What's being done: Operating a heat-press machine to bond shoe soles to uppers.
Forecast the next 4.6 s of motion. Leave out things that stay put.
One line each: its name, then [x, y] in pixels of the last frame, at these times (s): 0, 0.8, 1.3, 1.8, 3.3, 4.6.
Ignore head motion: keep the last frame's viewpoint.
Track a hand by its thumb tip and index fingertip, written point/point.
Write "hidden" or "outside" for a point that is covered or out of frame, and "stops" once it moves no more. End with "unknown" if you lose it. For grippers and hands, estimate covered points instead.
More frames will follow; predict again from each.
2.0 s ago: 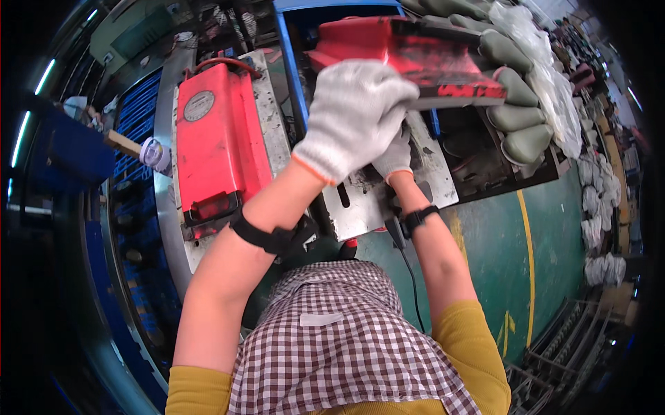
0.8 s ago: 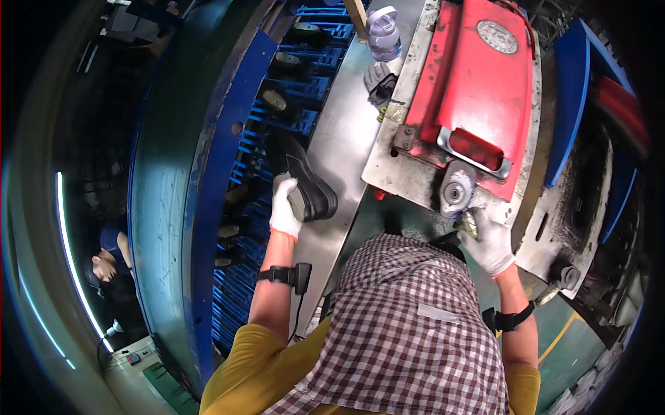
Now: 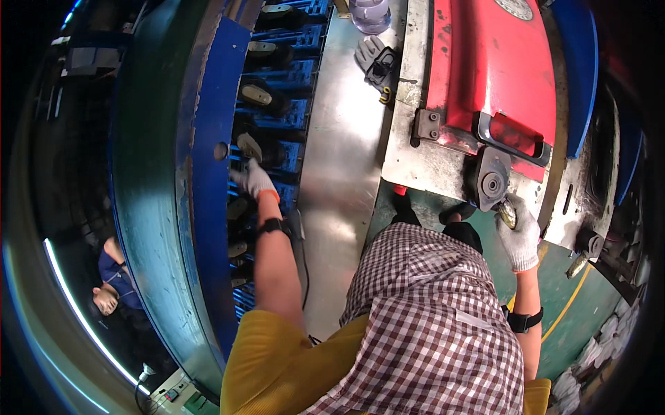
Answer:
black shoe on a last: [241, 211] [255, 227] [417, 170] [622, 181] hidden hidden
brass-handled locking lever: [577, 266] [577, 266] [577, 266] hidden [577, 266] [599, 256]
left hand: [250, 158]/[230, 168] [246, 229]/[254, 217] [369, 254]/[385, 177] [598, 192]/[596, 121] [616, 230]/[631, 230] [502, 158]/[495, 138]
right hand: [502, 215]/[509, 194] [503, 217]/[507, 197] [500, 251]/[518, 194] [606, 203]/[621, 185] [563, 257]/[555, 250] [593, 230]/[593, 227]

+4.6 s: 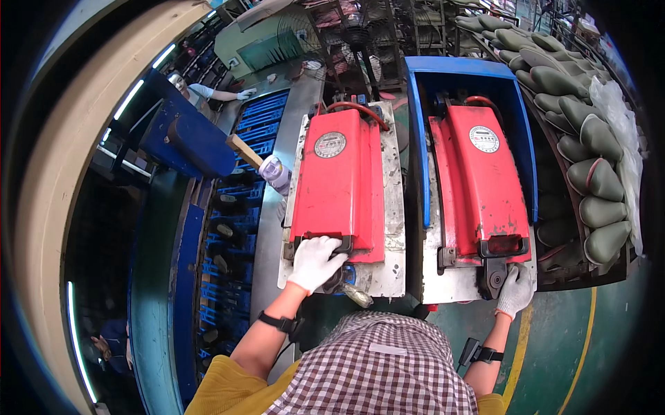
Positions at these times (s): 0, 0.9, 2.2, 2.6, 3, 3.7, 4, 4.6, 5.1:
left hand: [344, 257]/[337, 246] [352, 255]/[341, 252] [350, 250]/[341, 251] [353, 254]/[342, 253] [351, 251]/[342, 253] stops
right hand: [517, 269]/[518, 265] [519, 269]/[521, 267] [521, 268]/[522, 265] [520, 271]/[523, 267] [521, 269]/[524, 266] [521, 269]/[524, 267] [527, 264]/[528, 259] [350, 290]/[357, 290] [354, 289]/[361, 296]

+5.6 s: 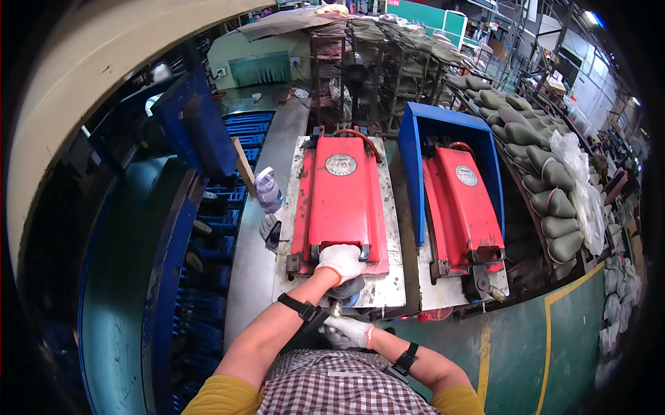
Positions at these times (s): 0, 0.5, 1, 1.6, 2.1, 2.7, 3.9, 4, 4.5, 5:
red press lid: [343, 205] [341, 185] [341, 143] [336, 161] [336, 161] [336, 161] [336, 161] [336, 161] [360, 163] [353, 190]
black shoe on a last: hidden hidden [343, 201] [261, 282] [197, 298] [193, 291] hidden hidden hidden hidden
black shoe on a last: hidden hidden hidden hidden hidden [188, 342] [337, 202] [339, 198] [340, 201] [340, 229]
left hand: [363, 265]/[352, 261] [364, 204]/[363, 185] [311, 223]/[312, 190] [238, 277]/[252, 268] [185, 278]/[188, 282] [173, 332]/[177, 337] [281, 243]/[261, 217] [267, 241]/[246, 211] [334, 112]/[333, 84] [374, 163]/[354, 174]
right hand: [321, 317]/[320, 333] [341, 276]/[340, 277] [332, 232]/[342, 204] [309, 284]/[307, 256] [331, 273]/[329, 265] [333, 273]/[331, 266] [327, 219]/[343, 194] [327, 215]/[341, 192] [328, 223]/[344, 199] [347, 223]/[355, 211]

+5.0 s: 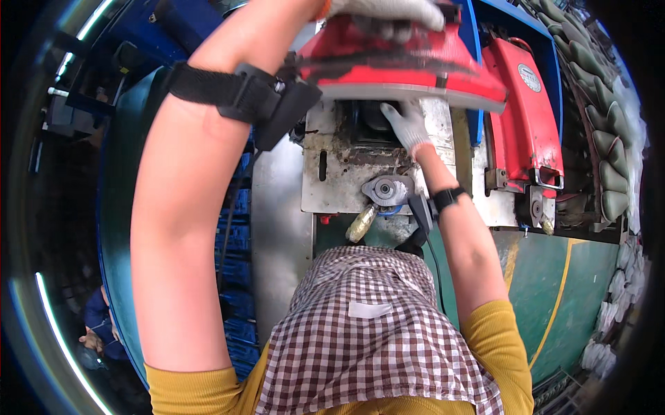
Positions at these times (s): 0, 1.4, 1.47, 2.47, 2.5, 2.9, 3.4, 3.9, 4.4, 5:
red press lid: [523, 116] [523, 116] [523, 116] [523, 116] [523, 116] [523, 116] [523, 116] [523, 116] [510, 111] [522, 98]
red press lid: [400, 62] [425, 37] [423, 40] [430, 61] [431, 59] [390, 81] [380, 88] stops
brass-handled locking lever: [361, 224] [361, 224] [361, 224] [361, 224] [361, 224] [361, 224] [364, 223] [438, 215] stops
brass-handled locking lever: [547, 225] [547, 225] [547, 225] [547, 225] [547, 225] [547, 225] [547, 225] [547, 225] [523, 233] [521, 233]
left hand: [441, 22]/[408, 36] outside [377, 2]/outside [380, 16]/[383, 19] [391, 17]/[392, 20] [419, 107]/[408, 100] [397, 168]/[388, 157] [399, 157]/[395, 146] [503, 196]/[509, 176] [558, 160]/[570, 151]
right hand: [384, 106]/[393, 92] [370, 117]/[383, 87] [367, 117]/[381, 85] [357, 121]/[373, 89] [360, 121]/[377, 88] [435, 175]/[434, 168] [370, 223]/[346, 218] [489, 205]/[486, 198] [522, 228]/[522, 228] [516, 162]/[521, 152]

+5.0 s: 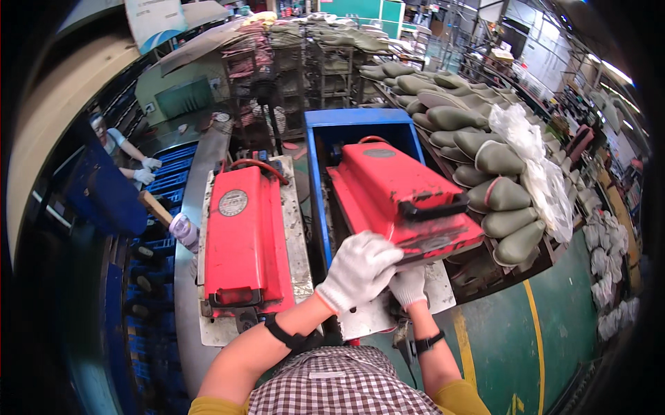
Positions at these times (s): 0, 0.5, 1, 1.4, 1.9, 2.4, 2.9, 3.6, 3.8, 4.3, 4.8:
red press lid: [400, 197] [412, 140] [412, 140] [412, 140] [412, 140] [412, 140] [412, 140] [412, 140] [412, 140] [412, 140] [431, 137]
black shoe on a last: hidden [395, 241] [207, 302] [163, 343] [141, 345] [149, 338] [149, 338] hidden hidden hidden hidden
black shoe on a last: hidden hidden hidden hidden hidden [165, 390] [162, 390] [195, 317] [254, 290] [376, 210] [380, 216]
left hand: [390, 267]/[398, 254] [349, 223]/[337, 183] [228, 332]/[236, 317] [169, 344]/[173, 342] [150, 350]/[138, 350] [155, 389]/[163, 397] [159, 389]/[164, 387] [193, 362]/[210, 329] [242, 332]/[244, 311] [296, 232]/[280, 182] [432, 144]/[421, 97]
right hand: [384, 270]/[390, 257] [413, 252]/[401, 248] [249, 329]/[247, 293] [263, 343]/[250, 332] [268, 335]/[253, 322] [272, 334]/[257, 319] [273, 332]/[258, 319] [228, 351]/[222, 306] [268, 324]/[270, 285] [375, 238]/[388, 215] [376, 243]/[385, 217]

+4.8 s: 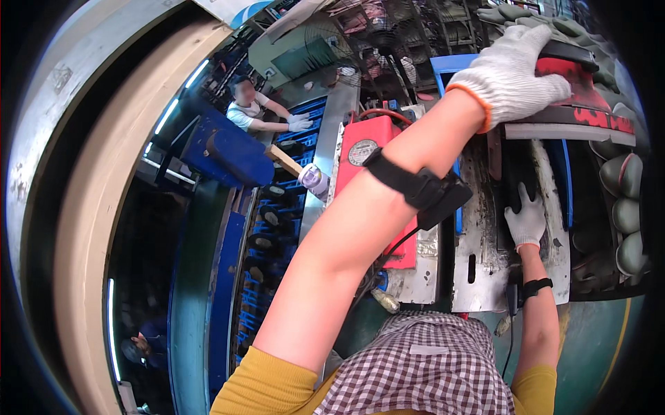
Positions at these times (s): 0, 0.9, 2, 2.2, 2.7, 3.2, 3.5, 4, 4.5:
red press lid: [566, 93] [523, 173] [520, 182] stops
brass-handled locking lever: [503, 326] [508, 321] [554, 298] [547, 294] stops
left hand: [567, 92]/[545, 34] [529, 251]/[541, 233] [412, 258]/[413, 242] [379, 264]/[375, 254] [385, 261]/[377, 257] stops
right hand: [512, 210]/[523, 181] [523, 314]/[512, 307] [566, 279]/[569, 273] [556, 267]/[562, 263] stops

